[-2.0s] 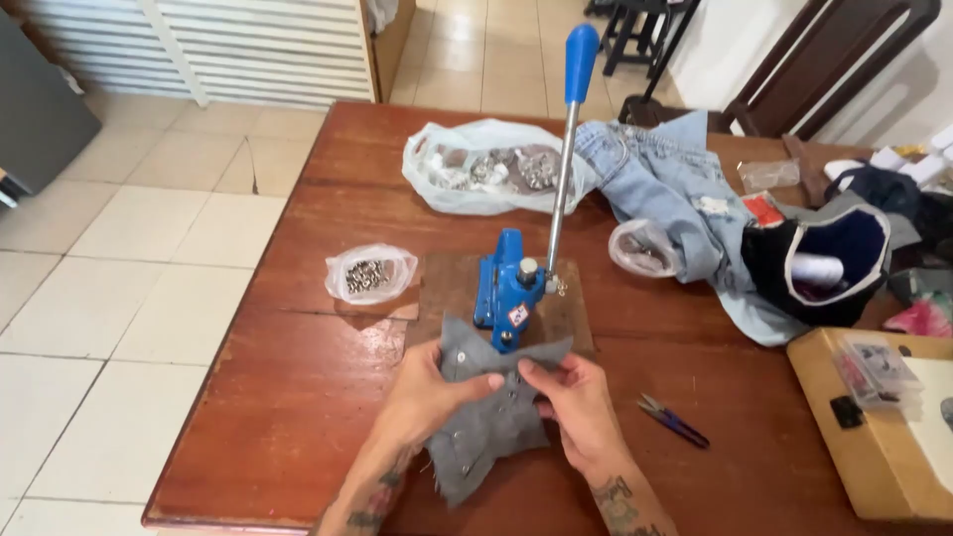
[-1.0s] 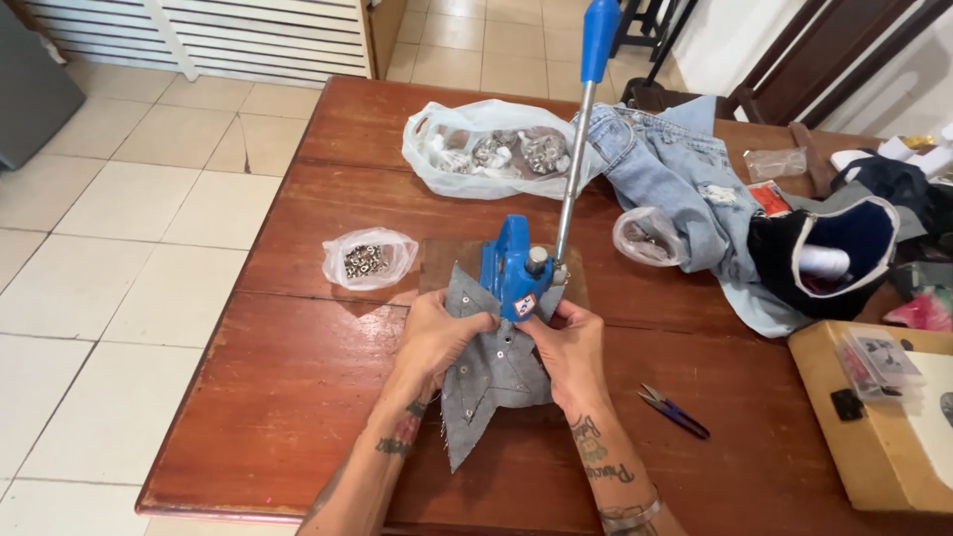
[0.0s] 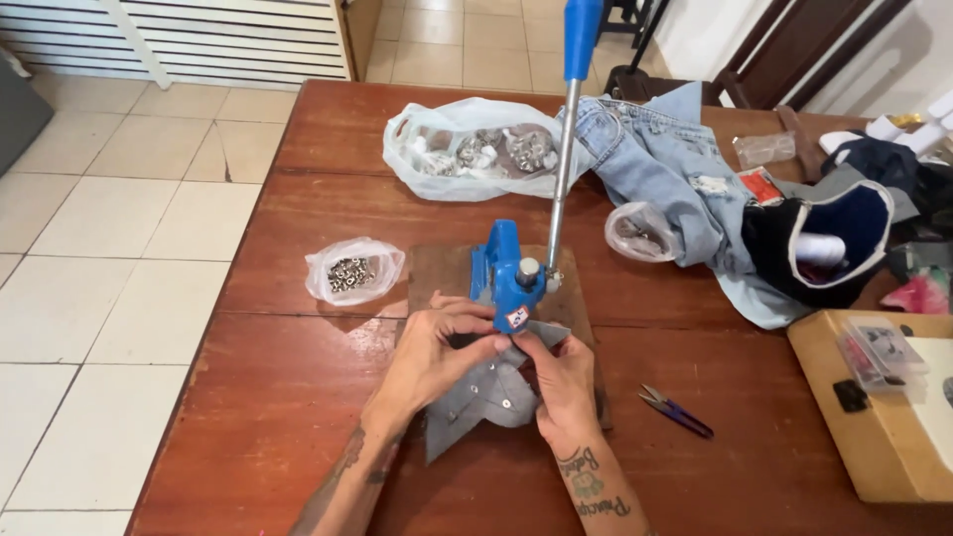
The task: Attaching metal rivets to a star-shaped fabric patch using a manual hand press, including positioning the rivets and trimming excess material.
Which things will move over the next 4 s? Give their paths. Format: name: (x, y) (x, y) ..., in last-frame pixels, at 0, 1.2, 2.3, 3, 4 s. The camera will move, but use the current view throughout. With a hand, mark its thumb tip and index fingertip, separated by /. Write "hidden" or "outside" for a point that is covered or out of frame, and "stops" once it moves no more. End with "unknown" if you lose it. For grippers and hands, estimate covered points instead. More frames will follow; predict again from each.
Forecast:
star-shaped denim patch: (488, 383) (489, 369) (436, 396) (432, 401) (419, 391)
right hand: (507, 321)/(519, 333) (580, 279)/(589, 277) (508, 332)/(512, 334) (513, 341)/(510, 332) (507, 340)/(524, 340)

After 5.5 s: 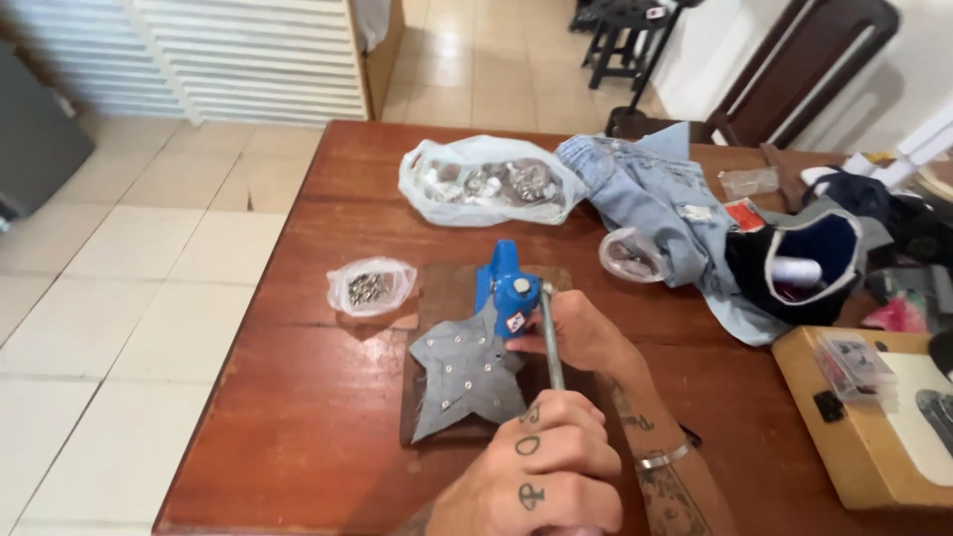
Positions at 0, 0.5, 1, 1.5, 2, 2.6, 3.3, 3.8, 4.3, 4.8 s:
star-shaped denim patch: (469, 372) (463, 360) (465, 365) (487, 377) (497, 358) (481, 414) (324, 474) (284, 483) (330, 475) (335, 487)
metal press lever with blue grip: (561, 409) (550, 429) (551, 371) (548, 166) stops
left hand: (599, 473)/(579, 481) (547, 486)/(573, 519) (577, 445)/(607, 428) (503, 157)/(507, 151) (471, 352)/(451, 337) (463, 422)/(451, 395) (357, 461)/(344, 439) (354, 459)/(349, 428) (356, 462)/(349, 436) (358, 463)/(350, 439)
right hand: (512, 354)/(518, 341) (510, 352)/(516, 339) (532, 324)/(526, 310) (518, 331)/(518, 336) (506, 345)/(513, 335) (526, 405)/(524, 393) (372, 306)/(370, 308) (364, 308)/(354, 306) (519, 391)/(529, 369) (495, 357)/(518, 323)

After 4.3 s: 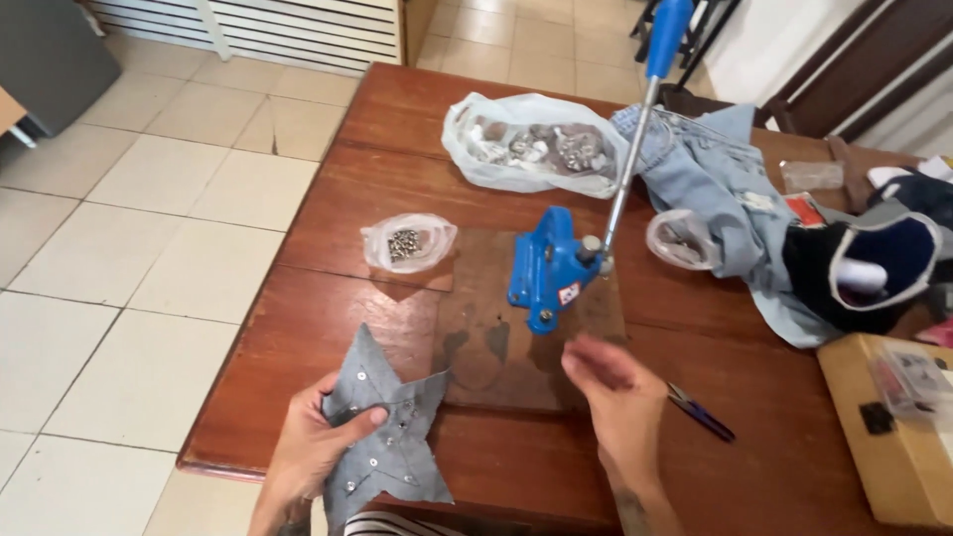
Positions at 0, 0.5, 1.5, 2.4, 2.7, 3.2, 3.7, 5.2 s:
star-shaped denim patch: (383, 432) (389, 444) (604, 353) (591, 330) (594, 334) (593, 338) (611, 316) (590, 310)
left hand: (385, 413)/(378, 386) (386, 414)/(379, 389) (551, 315)/(525, 292) (538, 319)/(507, 289) (535, 319)/(502, 272) (536, 322)/(542, 315) (553, 332)/(547, 308) (551, 339)/(550, 316)
right hand: (559, 362)/(571, 340) (540, 325)/(566, 292) (545, 303)/(554, 298) (544, 312)/(556, 312) (545, 317)/(552, 315) (545, 319)/(551, 315) (544, 316)/(553, 308) (548, 319)/(559, 316)

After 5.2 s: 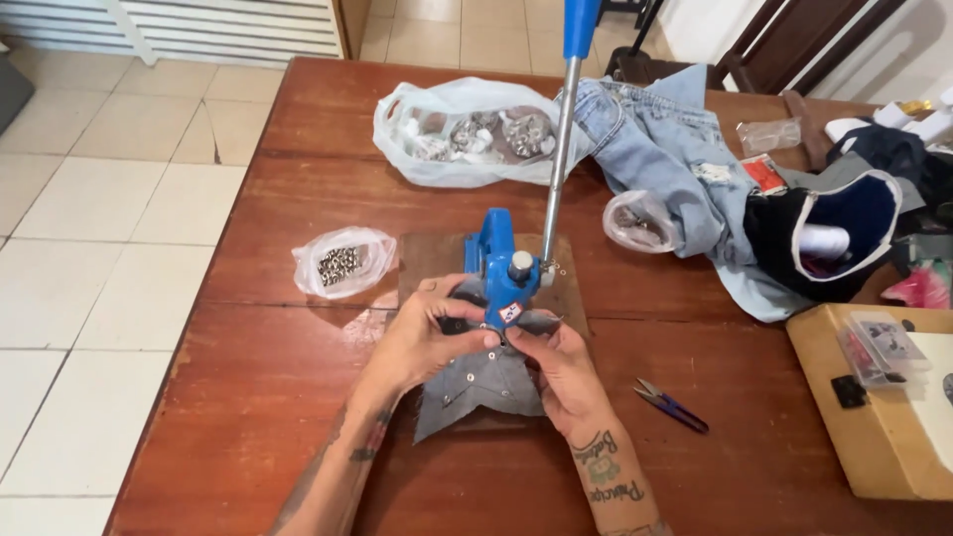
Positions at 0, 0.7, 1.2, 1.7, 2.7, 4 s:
star-shaped denim patch: (482, 371) (472, 368) (425, 390) (384, 413) (376, 410) (446, 429)
metal press lever with blue grip: (567, 107) (567, 107) (567, 107) (567, 107) (567, 107) (576, 80)
left hand: (502, 347)/(500, 321) (504, 348)/(502, 322) (499, 340)/(502, 323) (500, 341)/(500, 322) (499, 351)/(499, 320) outside
right hand: (501, 322)/(514, 316) (575, 265)/(582, 263) (518, 315)/(521, 310) (495, 326)/(497, 326) (507, 324)/(501, 314) (495, 320)/(521, 322)

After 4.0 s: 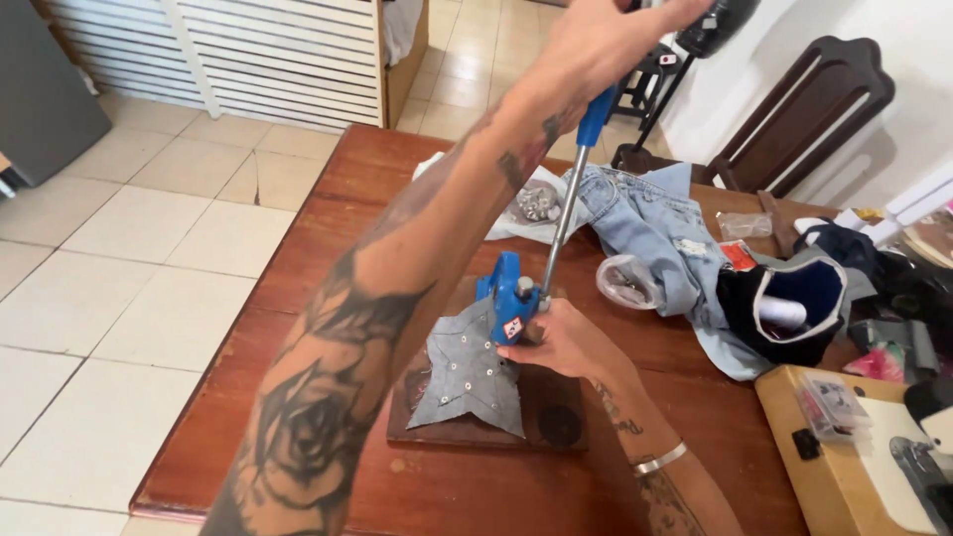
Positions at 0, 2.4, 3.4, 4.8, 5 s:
star-shaped denim patch: (471, 375) (481, 284) (487, 391) (486, 434) (465, 426)
metal press lever with blue grip: (578, 167) (520, 352) (573, 208) stops
left hand: outside (577, 332)/(527, 379) (459, 353)/(453, 340) (484, 467)/(510, 430) (479, 473)/(486, 421)
right hand: (500, 348)/(521, 354) (466, 290)/(484, 259) (513, 349)/(517, 341) (559, 472)/(521, 432) (569, 462)/(559, 439)

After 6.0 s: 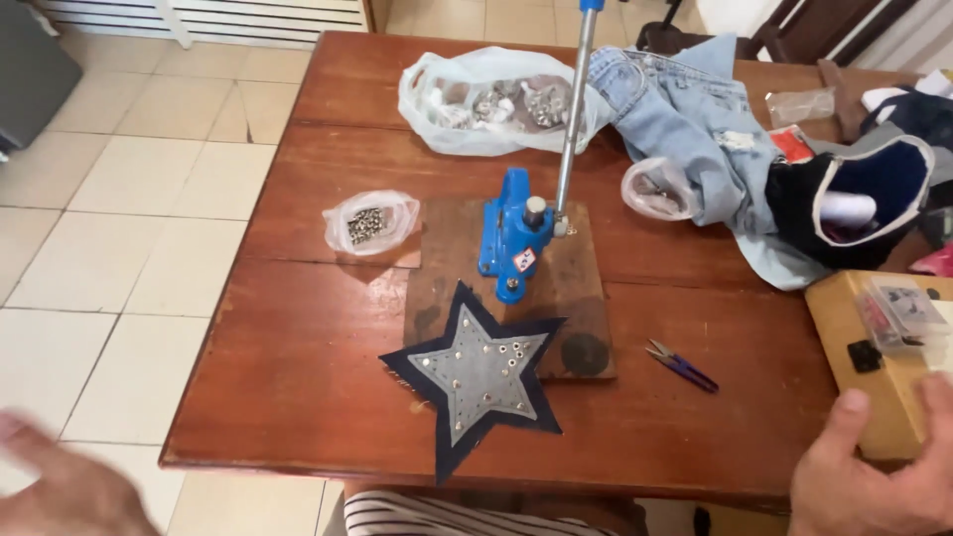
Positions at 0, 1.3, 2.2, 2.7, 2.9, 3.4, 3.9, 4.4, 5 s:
star-shaped denim patch: (475, 374) (521, 449) (532, 444) (535, 438) (549, 447) (520, 411) (525, 410) (526, 415) (527, 390)
purple thread snips: (683, 368) (570, 448) (540, 453) (546, 462) (553, 455) (572, 438) (514, 437) (512, 439) hidden
left hand: outside/(47, 502) (485, 425)/(485, 418) (498, 447)/(494, 433) (502, 449)/(503, 444) (503, 468)/(516, 457) (477, 423)/(471, 404) (479, 436)/(472, 422) (478, 430)/(477, 426) (482, 447)/(487, 435)
right hand: (866, 389)/(933, 382) (566, 458)/(573, 452) (534, 471)/(543, 449) (529, 456)/(541, 486) (540, 472)/(548, 502) (563, 454)/(574, 448) (513, 455)/(540, 449) (510, 453)/(529, 427) (499, 438)/(523, 471)

